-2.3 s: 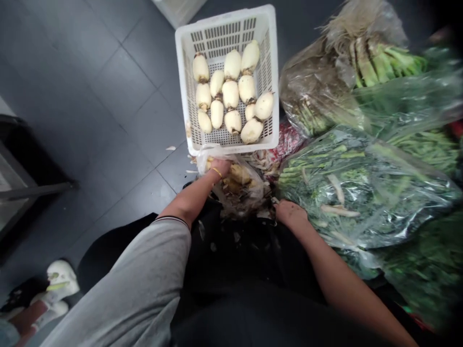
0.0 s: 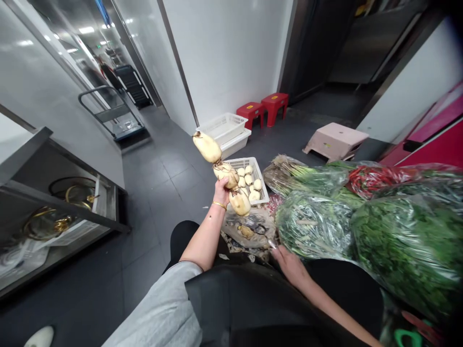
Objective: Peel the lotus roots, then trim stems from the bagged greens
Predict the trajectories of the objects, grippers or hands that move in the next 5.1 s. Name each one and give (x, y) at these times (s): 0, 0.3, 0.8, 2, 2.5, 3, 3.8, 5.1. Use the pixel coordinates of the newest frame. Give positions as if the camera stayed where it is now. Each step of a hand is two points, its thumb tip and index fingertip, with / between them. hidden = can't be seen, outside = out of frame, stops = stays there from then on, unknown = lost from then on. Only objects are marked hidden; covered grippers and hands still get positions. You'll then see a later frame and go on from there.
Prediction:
three-segment lotus root: (226, 175) (233, 181) (230, 183) (226, 188) (226, 182) (224, 186) (225, 183) hidden
metal vegetable peeler: (268, 240) (257, 205) (253, 208) (251, 212) (262, 206) (261, 215) (261, 233) (259, 214)
left hand: (228, 178)/(230, 173) (231, 178)/(234, 175) (225, 176)/(229, 175) (215, 181)/(229, 177) (213, 175)/(229, 168) (224, 182)/(223, 180) (226, 180)/(221, 179) unknown
right hand: (274, 243)/(274, 250) (267, 220)/(266, 224) (262, 219)/(261, 223) (263, 231)/(263, 237) (259, 218)/(255, 215) (258, 222)/(256, 218) (268, 241)/(260, 226) (270, 233)/(264, 218)

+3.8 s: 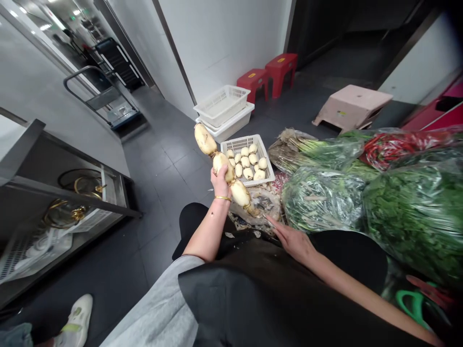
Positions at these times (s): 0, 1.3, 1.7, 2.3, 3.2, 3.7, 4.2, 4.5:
three-segment lotus root: (224, 168) hidden hidden (227, 170) (225, 168) (222, 161) (246, 166) (241, 161)
metal vegetable peeler: (265, 216) (262, 197) (265, 205) (249, 188) (267, 199) (291, 216) (270, 183) (264, 183)
right hand: (272, 223)/(264, 209) (274, 216)/(267, 201) (278, 219)/(270, 207) (260, 203)/(253, 190) (277, 210)/(269, 195) (295, 229)/(292, 212) (267, 195)/(263, 189) (262, 192)/(267, 180)

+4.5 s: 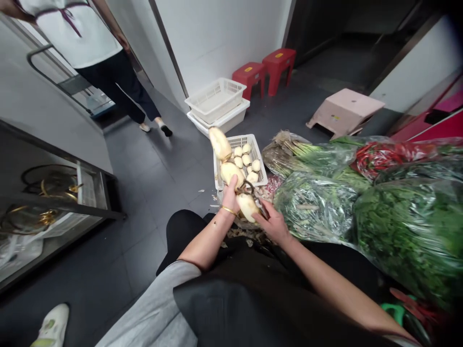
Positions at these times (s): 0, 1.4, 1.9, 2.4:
three-segment lotus root: (232, 175) hidden (209, 175) (209, 167)
metal vegetable peeler: (257, 200) (273, 234) (269, 240) (269, 223)
right hand: (254, 213)/(259, 196) (277, 239)/(271, 223) stops

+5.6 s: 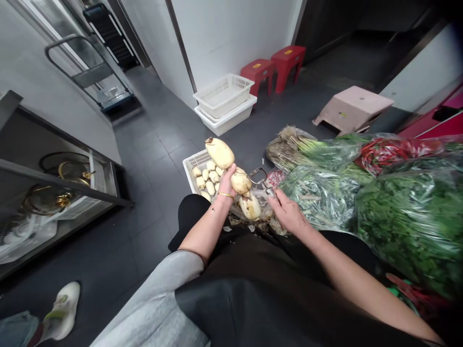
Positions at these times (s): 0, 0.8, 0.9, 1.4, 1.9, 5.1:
white perforated basket of peeled lotus roots: (207, 174) (207, 174) (207, 174) (207, 174) (207, 174) (185, 202)
three-segment lotus root: (239, 181) (228, 176) (232, 174) (226, 176) (213, 175) (267, 169)
metal vegetable peeler: (265, 187) (270, 207) (253, 198) (259, 208) (294, 218) hidden
left hand: (233, 164)/(233, 166) (222, 163)/(221, 165) (226, 162)/(223, 163) (218, 166)/(219, 167) (207, 166)/(210, 165) (186, 214)/(185, 216)
right hand: (269, 205)/(272, 209) (270, 215)/(274, 216) (259, 207)/(263, 206) (273, 218)/(278, 218) (292, 219)/(296, 222) (265, 178)/(260, 182)

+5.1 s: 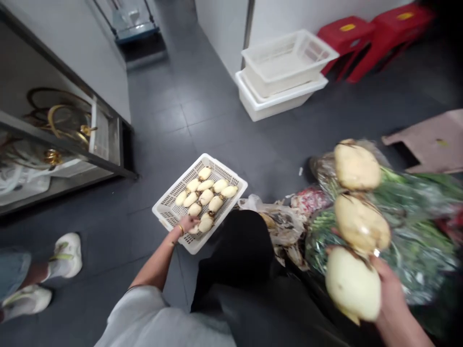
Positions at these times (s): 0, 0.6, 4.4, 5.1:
white perforated basket of peeled lotus roots: (200, 200) (225, 260) stops
three-segment lotus root: (360, 224) (363, 211) (292, 211) (296, 217)
metal vegetable peeler: hidden outside (349, 272) (355, 293)
left hand: (199, 218)/(197, 219) (383, 213)/(367, 211) (279, 179)/(305, 193) (288, 183)/(304, 193)
right hand: (355, 242)/(331, 232) outside/(420, 279) (350, 298)/(341, 258) (367, 308)/(352, 270)

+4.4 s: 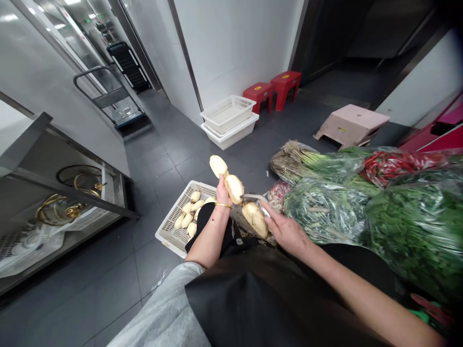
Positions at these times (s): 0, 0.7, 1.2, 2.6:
three-segment lotus root: (234, 189) (235, 190) (239, 196) (238, 198)
metal vegetable peeler: (261, 206) (267, 216) (260, 208) (262, 218)
left hand: (220, 173)/(235, 176) (222, 172)/(234, 176) (230, 177)/(240, 180) (222, 175)/(235, 182)
right hand: (264, 218)/(258, 201) (274, 221)/(263, 205) (268, 222)/(261, 204) (269, 226)/(259, 210)

